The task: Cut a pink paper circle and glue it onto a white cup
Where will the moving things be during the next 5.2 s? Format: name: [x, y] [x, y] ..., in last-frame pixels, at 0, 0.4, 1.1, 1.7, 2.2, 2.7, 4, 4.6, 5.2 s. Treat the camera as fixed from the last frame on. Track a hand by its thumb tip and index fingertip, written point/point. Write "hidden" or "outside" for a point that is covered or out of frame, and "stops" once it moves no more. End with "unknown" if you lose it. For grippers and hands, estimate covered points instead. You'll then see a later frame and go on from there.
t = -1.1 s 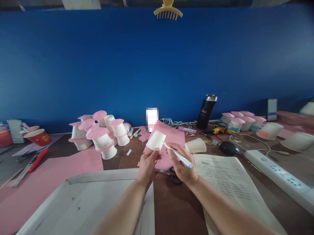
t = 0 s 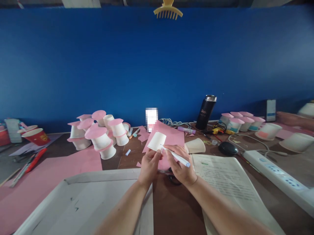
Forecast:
white pen with pale blue end: [177, 157] [176, 156] [176, 157] [175, 158] [174, 159] [172, 160] [185, 147] [176, 154] [175, 154]
left hand: [160, 150]/[164, 157] [162, 151]/[164, 159] [163, 152]/[162, 161] [161, 152]/[161, 162] [160, 152]/[159, 163] [159, 153]/[160, 162] [158, 150]/[157, 151] stops
right hand: [168, 152]/[163, 148] [168, 153]/[163, 147] [167, 152]/[162, 148] [166, 153]/[161, 149] [165, 155]/[160, 151] [163, 157]/[158, 153] [179, 143]/[178, 134] [168, 152]/[164, 147] [167, 152]/[164, 148]

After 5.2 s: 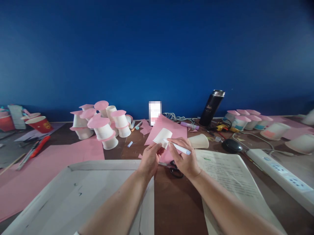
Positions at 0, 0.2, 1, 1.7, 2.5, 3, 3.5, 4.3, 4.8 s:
white paper cup: [162, 138] [163, 138] [162, 138] [162, 138] [161, 137] [159, 137] [159, 137] [169, 139] [159, 136]
white pen with pale blue end: [179, 148] [179, 148] [179, 148] [179, 148] [179, 148] [179, 147] [185, 146] [185, 141] [182, 146]
left hand: [163, 142]/[163, 143] [162, 142]/[163, 141] [159, 142]/[160, 141] [157, 141]/[157, 142] [156, 141]/[155, 142] [155, 141]/[154, 142] [154, 140]/[153, 142] [167, 146]/[167, 144] [159, 143]/[158, 143]
right hand: [171, 145]/[167, 141] [170, 145]/[167, 141] [170, 145]/[167, 141] [170, 145]/[167, 141] [171, 145]/[167, 141] [171, 145]/[168, 141] [177, 142]/[174, 135] [176, 136]/[174, 134] [175, 143]/[171, 136]

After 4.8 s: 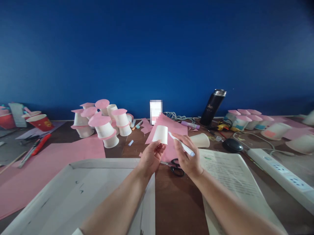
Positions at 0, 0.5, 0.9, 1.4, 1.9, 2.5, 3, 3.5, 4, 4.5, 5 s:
white paper cup: [160, 135] [161, 135] [162, 135] [162, 134] [161, 135] [161, 134] [161, 135] [160, 133] [173, 138] [171, 138] [163, 135]
white pen with pale blue end: [183, 145] [182, 146] [181, 146] [181, 146] [180, 147] [180, 147] [178, 148] [186, 143] [189, 139] [187, 139] [184, 145]
left hand: [160, 142]/[159, 141] [161, 141]/[161, 141] [163, 141]/[163, 140] [164, 141]/[163, 141] [163, 141]/[163, 140] [162, 141]/[162, 141] [162, 141]/[160, 142] [163, 139]/[162, 140] [175, 148]/[176, 144] [167, 144]/[167, 145] [161, 142]/[161, 141]
right hand: [177, 142]/[172, 135] [174, 143]/[171, 139] [174, 143]/[170, 139] [173, 143]/[170, 140] [173, 144]/[169, 141] [172, 144]/[169, 142] [171, 145]/[167, 144] [178, 140]/[175, 134] [181, 133]/[181, 130] [182, 133]/[181, 131] [176, 142]/[173, 137]

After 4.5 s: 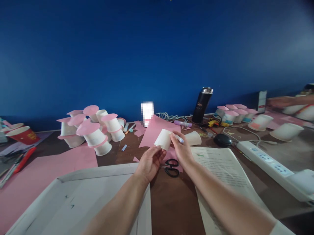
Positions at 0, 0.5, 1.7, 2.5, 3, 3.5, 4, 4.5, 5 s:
white paper cup: [163, 139] [155, 137] stops
white pen with pale blue end: [179, 138] [175, 145] [173, 147] stops
left hand: [160, 146]/[160, 146] [153, 144]/[153, 143] stops
right hand: [173, 134]/[173, 131] [167, 143]/[164, 138] [164, 146]/[161, 142] stops

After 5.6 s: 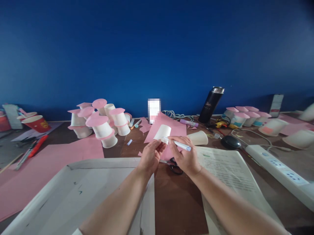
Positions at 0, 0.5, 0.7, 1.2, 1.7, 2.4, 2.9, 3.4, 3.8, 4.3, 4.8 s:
right hand: [171, 142]/[168, 140] [176, 140]/[173, 135] [175, 141]/[173, 135] [172, 142]/[169, 139] stops

